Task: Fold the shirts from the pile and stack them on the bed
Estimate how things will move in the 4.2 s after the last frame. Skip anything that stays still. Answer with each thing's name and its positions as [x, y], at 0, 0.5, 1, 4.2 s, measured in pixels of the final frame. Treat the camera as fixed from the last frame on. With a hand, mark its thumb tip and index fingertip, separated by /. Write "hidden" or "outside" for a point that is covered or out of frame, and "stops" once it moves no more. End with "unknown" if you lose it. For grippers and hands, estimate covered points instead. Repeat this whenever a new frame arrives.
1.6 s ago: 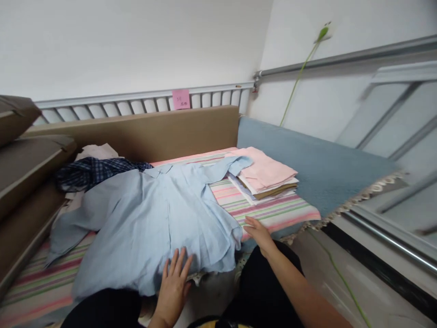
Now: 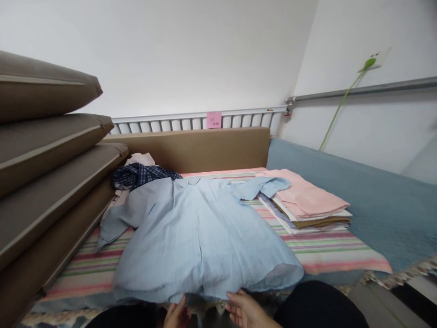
left hand: [187, 297]/[178, 305] [188, 310]/[184, 322] [191, 326]/outside [130, 272]/[126, 263]
right hand: [228, 292]/[233, 295] [233, 294]/[238, 300] [229, 307]/[236, 312] [269, 242]/[266, 237]

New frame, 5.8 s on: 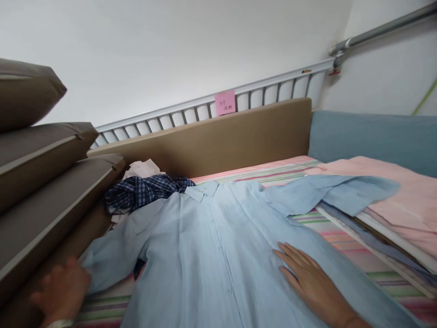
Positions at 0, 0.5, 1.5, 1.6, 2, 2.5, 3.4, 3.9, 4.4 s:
light blue shirt: [218, 255] [225, 244] [225, 244] [225, 244] [225, 244] [225, 244] [225, 254] [242, 285] [241, 286]
left hand: [82, 264]/[83, 262] [186, 233]/[184, 223] [206, 217]/[203, 209] [221, 235]/[219, 222] [230, 251]/[225, 235] [229, 255]/[225, 236] [264, 315]/[252, 283] [256, 221]/[260, 222] [253, 193]/[251, 188]
right hand: [280, 270]/[273, 251] [282, 271]/[273, 251] [285, 265]/[273, 249] [286, 265]/[274, 249] [233, 230]/[229, 216] [228, 195]/[229, 188] [379, 189]/[377, 184] [282, 249]/[261, 230] outside

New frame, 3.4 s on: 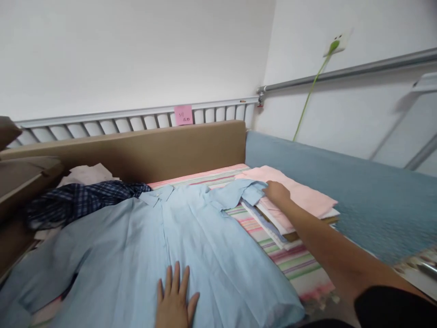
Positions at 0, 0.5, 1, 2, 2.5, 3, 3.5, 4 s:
light blue shirt: [167, 251] [170, 270] [174, 273] [151, 259] [142, 266] [137, 285] [134, 279] [136, 280]
left hand: [193, 294]/[188, 270] [188, 217]/[193, 217] [192, 195]/[191, 191] [119, 187]/[119, 180] [86, 209]/[85, 201] [78, 229]/[76, 220] outside outside
right hand: [266, 189]/[267, 185] [198, 234]/[186, 222] [273, 276]/[276, 278] [201, 289]/[197, 287] [183, 310]/[179, 306] outside outside outside

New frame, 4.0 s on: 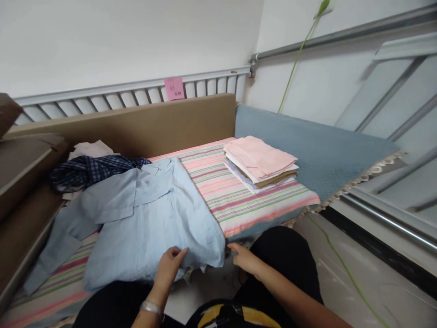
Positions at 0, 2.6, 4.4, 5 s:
light blue shirt: [149, 219] [149, 204] [149, 204] [151, 207]
left hand: [186, 248]/[182, 256] [183, 177]/[179, 171] [123, 202]/[121, 204] [173, 188]/[172, 191]
right hand: [233, 261]/[225, 250] [195, 210]/[190, 210] [178, 175]/[178, 172] [181, 181]/[179, 177]

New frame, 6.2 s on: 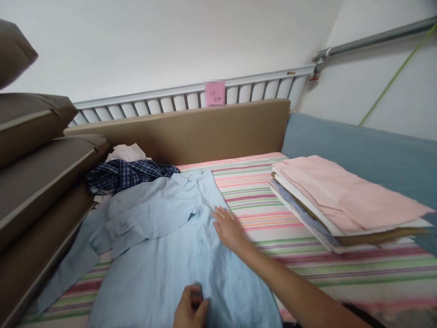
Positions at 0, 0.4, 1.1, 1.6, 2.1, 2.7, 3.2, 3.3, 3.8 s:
light blue shirt: [174, 246] [166, 258] [166, 258] [166, 240] [163, 243] [170, 260] [175, 257] [173, 257] [173, 254]
left hand: [208, 294]/[201, 290] [204, 300]/[204, 290] [137, 266]/[135, 261] [120, 230]/[117, 238] [191, 258]/[195, 256] [224, 308]/[236, 302] outside outside outside/[237, 307]
right hand: [215, 222]/[211, 212] [221, 260]/[215, 242] [211, 271]/[205, 253] [212, 272]/[205, 255] [240, 251]/[227, 242] [237, 271]/[226, 248] [252, 283]/[238, 264] [256, 287]/[242, 267] [227, 288]/[220, 266]

